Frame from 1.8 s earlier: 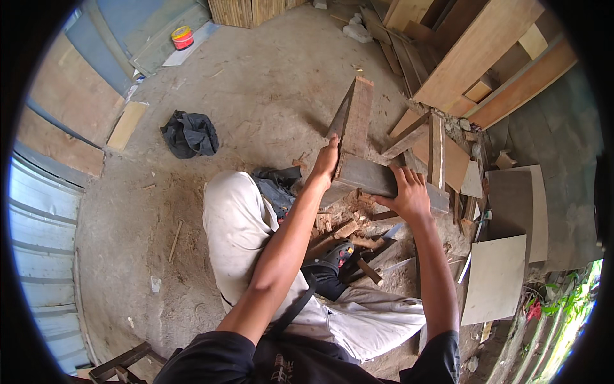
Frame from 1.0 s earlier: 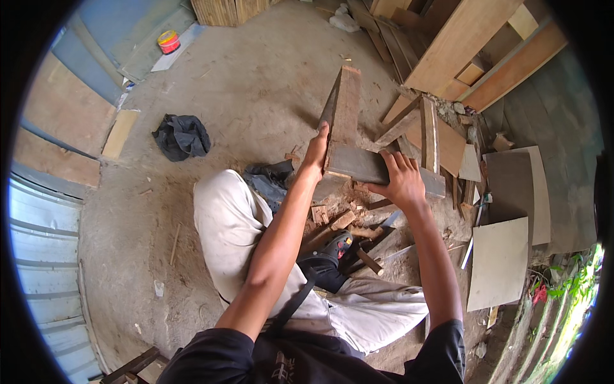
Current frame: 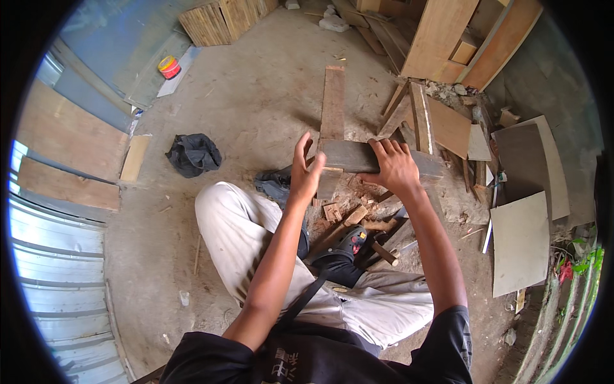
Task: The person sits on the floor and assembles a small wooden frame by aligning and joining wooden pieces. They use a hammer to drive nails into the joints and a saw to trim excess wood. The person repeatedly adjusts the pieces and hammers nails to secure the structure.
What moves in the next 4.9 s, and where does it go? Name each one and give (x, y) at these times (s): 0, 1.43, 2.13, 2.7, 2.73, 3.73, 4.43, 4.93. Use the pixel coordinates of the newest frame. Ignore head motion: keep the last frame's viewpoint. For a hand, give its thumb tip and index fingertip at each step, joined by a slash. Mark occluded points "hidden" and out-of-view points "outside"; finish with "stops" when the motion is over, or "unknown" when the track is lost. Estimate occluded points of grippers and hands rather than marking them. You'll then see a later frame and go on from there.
left hand: (322, 151)/(308, 131) (335, 167)/(304, 145) (342, 172)/(313, 148) (344, 174)/(314, 151) (344, 174)/(314, 151) (311, 154)/(306, 136) (295, 166)/(298, 158) (288, 194)/(284, 189)
right hand: (362, 178)/(374, 140) (199, 104)/(219, 80) (354, 177)/(367, 140) (357, 179)/(368, 140) (357, 179)/(368, 140) (358, 176)/(369, 138) (395, 205)/(401, 199) (347, 240)/(349, 236)

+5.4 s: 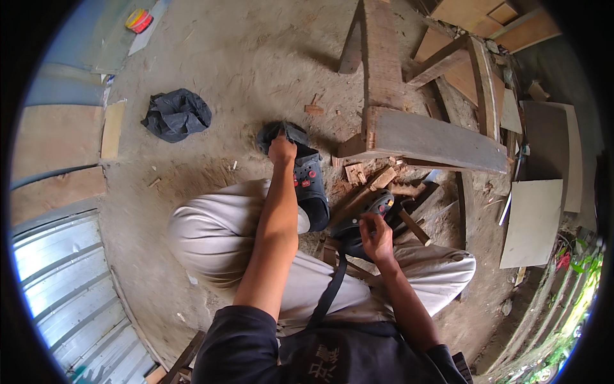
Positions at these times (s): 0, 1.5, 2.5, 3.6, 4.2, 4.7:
claw hammer with wooden handle: (411, 224) (400, 208) (400, 213) (405, 209) (413, 217) (410, 230)
small metal nail: hidden (281, 110) (371, 90) (376, 94) (374, 99) (376, 100)
small black plastic bag: (281, 135) (286, 153) stops
left hand: (290, 139)/(285, 135) (278, 112)/(278, 99) (369, 83)/(366, 70) (376, 93)/(367, 84) (373, 99)/(364, 92) (375, 101)/(367, 94)
right hand: (362, 222)/(364, 217) (401, 214)/(401, 214) (391, 223)/(393, 227) (395, 216)/(398, 219) (400, 223)/(400, 227) (394, 237)/(396, 230)

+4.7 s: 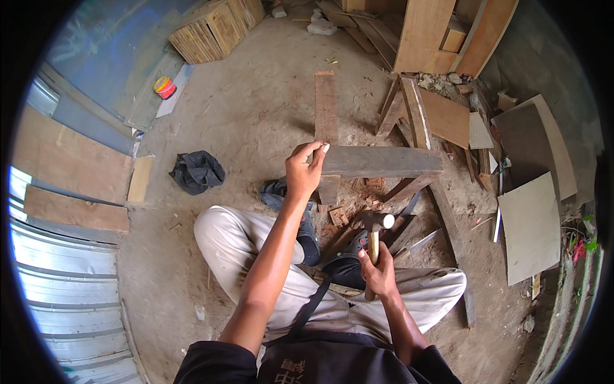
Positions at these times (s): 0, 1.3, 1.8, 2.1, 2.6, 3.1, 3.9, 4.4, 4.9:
claw hammer with wooden handle: (373, 242) (362, 134) (346, 136) (350, 132) (364, 129) (378, 143) (364, 142) (356, 138) (376, 122)
left hand: (324, 146)/(320, 143) (330, 149)/(326, 145) (327, 150)/(327, 147) (329, 149)/(328, 145) (329, 151)/(327, 147) (314, 127)/(318, 135) (321, 126)/(320, 142) (325, 129)/(325, 143) (325, 130)/(325, 144)
right hand: (360, 249)/(364, 246) (357, 156)/(367, 138) (350, 148)/(355, 130) (347, 148)/(353, 129) (359, 145)/(365, 131) (368, 159)/(375, 144) (358, 154)/(364, 138) (355, 147)/(360, 127) (368, 142)/(369, 130)

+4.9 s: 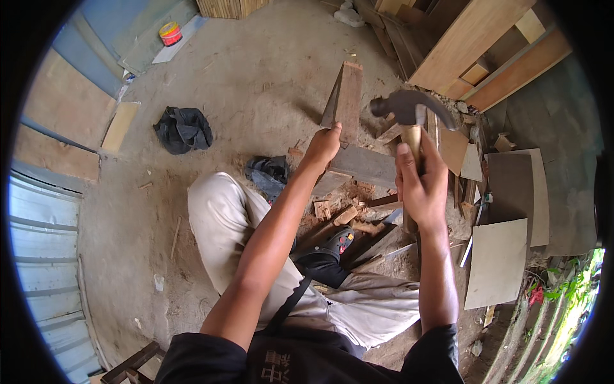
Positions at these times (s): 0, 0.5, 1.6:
claw hammer with wooden handle: (411, 136) (400, 145) (414, 125)
right hand: (398, 154)/(399, 140) (382, 163)/(392, 143) (394, 146)/(412, 122)

